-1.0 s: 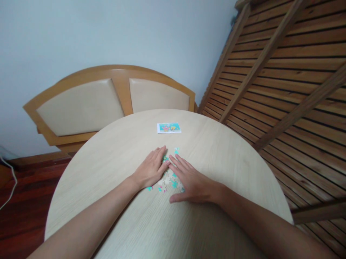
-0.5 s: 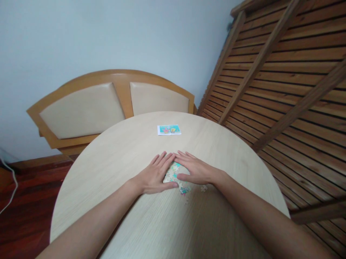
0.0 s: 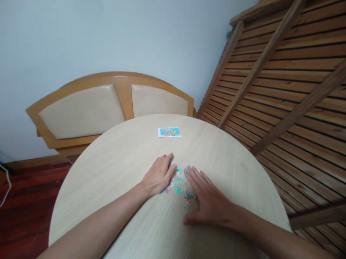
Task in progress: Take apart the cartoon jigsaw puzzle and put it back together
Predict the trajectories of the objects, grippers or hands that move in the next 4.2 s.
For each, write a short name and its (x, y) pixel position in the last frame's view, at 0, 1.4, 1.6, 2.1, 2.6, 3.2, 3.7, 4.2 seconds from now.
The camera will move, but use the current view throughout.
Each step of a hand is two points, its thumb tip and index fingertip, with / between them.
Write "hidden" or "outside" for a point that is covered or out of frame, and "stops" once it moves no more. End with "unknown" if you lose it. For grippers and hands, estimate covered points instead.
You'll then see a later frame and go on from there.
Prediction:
pile of jigsaw puzzle pieces: (179, 183) (128, 154) (124, 154) (123, 158) (125, 152) stops
left hand: (176, 165)/(173, 155) (118, 134)/(128, 141) (114, 134)/(127, 139) (117, 135)/(127, 140) (124, 137)/(130, 141) (165, 160)/(164, 147) (168, 167)/(168, 154) (169, 167)/(168, 154)
right hand: (185, 226)/(184, 172) (122, 200)/(127, 159) (111, 180)/(123, 148) (113, 173)/(119, 150) (115, 168)/(124, 146) (171, 161)/(170, 150) (178, 167)/(175, 152) (178, 167)/(175, 152)

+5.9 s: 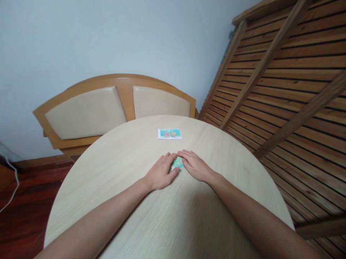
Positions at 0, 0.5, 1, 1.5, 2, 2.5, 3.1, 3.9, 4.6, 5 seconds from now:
pile of jigsaw puzzle pieces: (176, 163) (171, 169) (164, 168) (168, 164) (170, 166) (172, 168) (169, 168) (166, 168) stops
left hand: (179, 169)/(178, 155) (168, 153)/(171, 151) (165, 157)/(166, 160) (170, 173)/(165, 174) (175, 171)/(171, 173) (169, 170)/(171, 161) (154, 163)/(155, 165) (158, 163)/(157, 165) (150, 164)/(157, 165) (149, 167)/(154, 169)
right hand: (182, 160)/(175, 154) (170, 173)/(166, 166) (167, 184)/(164, 178) (170, 171)/(170, 173) (174, 167)/(174, 169) (177, 162)/(177, 163) (188, 159)/(186, 160) (176, 169)/(170, 166) (176, 170)/(173, 168) (175, 172)/(175, 172)

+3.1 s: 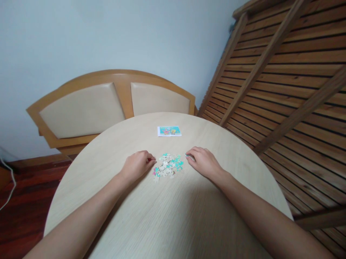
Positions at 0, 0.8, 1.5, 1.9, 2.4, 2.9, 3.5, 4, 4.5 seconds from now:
left hand: (154, 161)/(155, 163) (158, 161)/(157, 163) (150, 162)/(157, 163) (149, 165)/(154, 167) (157, 163)/(158, 163) (162, 175)/(164, 171) (165, 176)/(166, 178) (168, 180)/(166, 181) (166, 166)/(168, 164)
right hand: (188, 157)/(186, 157) (176, 166)/(170, 163) (176, 167)/(173, 165) (175, 169)/(176, 170) (174, 170)/(174, 173) (181, 170)/(178, 169) (182, 169)/(185, 169) (181, 168)/(180, 167) (180, 167)/(174, 162)

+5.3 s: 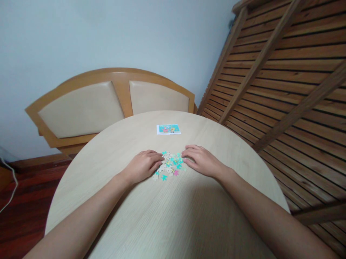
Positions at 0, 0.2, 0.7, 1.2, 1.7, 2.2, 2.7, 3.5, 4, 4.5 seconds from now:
left hand: (162, 162)/(166, 161) (159, 161)/(164, 159) (159, 161)/(163, 161) (154, 156)/(156, 158) (163, 162)/(166, 161) (163, 162)/(166, 162) (162, 162)/(165, 162) (161, 162)/(163, 163) (162, 161)/(163, 163) (157, 156)/(157, 158)
right hand: (184, 161)/(180, 158) (173, 166)/(168, 153) (176, 163)/(171, 160) (176, 164)/(172, 160) (177, 163)/(172, 157) (177, 163)/(173, 154) (178, 164)/(172, 157) (177, 163)/(173, 162) (181, 158)/(175, 159) (186, 156)/(181, 158)

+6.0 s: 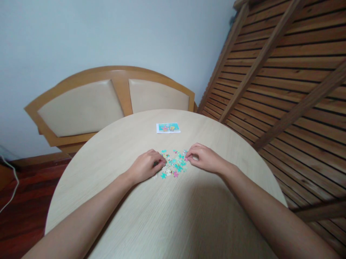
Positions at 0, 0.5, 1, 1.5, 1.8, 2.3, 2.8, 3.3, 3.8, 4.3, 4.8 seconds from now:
left hand: (164, 163)/(165, 166) (161, 158)/(163, 159) (157, 156)/(158, 158) (160, 160)/(161, 161) (160, 160)/(161, 161) (161, 156)/(160, 159) (161, 161)/(161, 160) (162, 164)/(162, 162) (161, 164)/(161, 162) (160, 161)/(159, 163) (161, 161)/(160, 165)
right hand: (189, 158)/(186, 159) (187, 159)/(184, 160) (176, 170)/(170, 165) (178, 166)/(174, 161) (178, 166)/(173, 160) (178, 165)/(172, 157) (177, 167)/(171, 158) (176, 168)/(171, 161) (176, 168)/(170, 162) (177, 165)/(172, 156) (177, 164)/(172, 157)

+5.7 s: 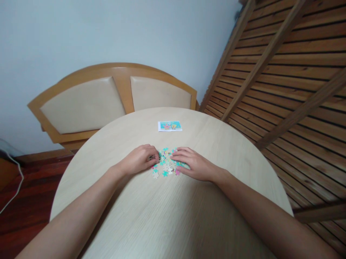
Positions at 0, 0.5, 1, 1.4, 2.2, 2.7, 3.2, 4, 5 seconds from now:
pile of jigsaw puzzle pieces: (168, 163) (166, 164) (169, 164) (170, 164) (170, 163) (171, 162) (170, 162) (171, 162) (175, 161)
left hand: (160, 160)/(158, 162) (160, 164)/(159, 166) (165, 169)/(165, 167) (166, 170)/(166, 167) (163, 164)/(161, 165) (161, 164)/(164, 168) (164, 168)/(167, 166) (166, 167)/(166, 165) (166, 160)/(165, 163)
right hand: (176, 169)/(169, 161) (174, 172)/(168, 162) (173, 177)/(168, 165) (175, 173)/(170, 161) (176, 172)/(172, 162) (179, 166)/(174, 160) (175, 172)/(172, 167) (176, 173)/(175, 173) (193, 161)/(190, 163)

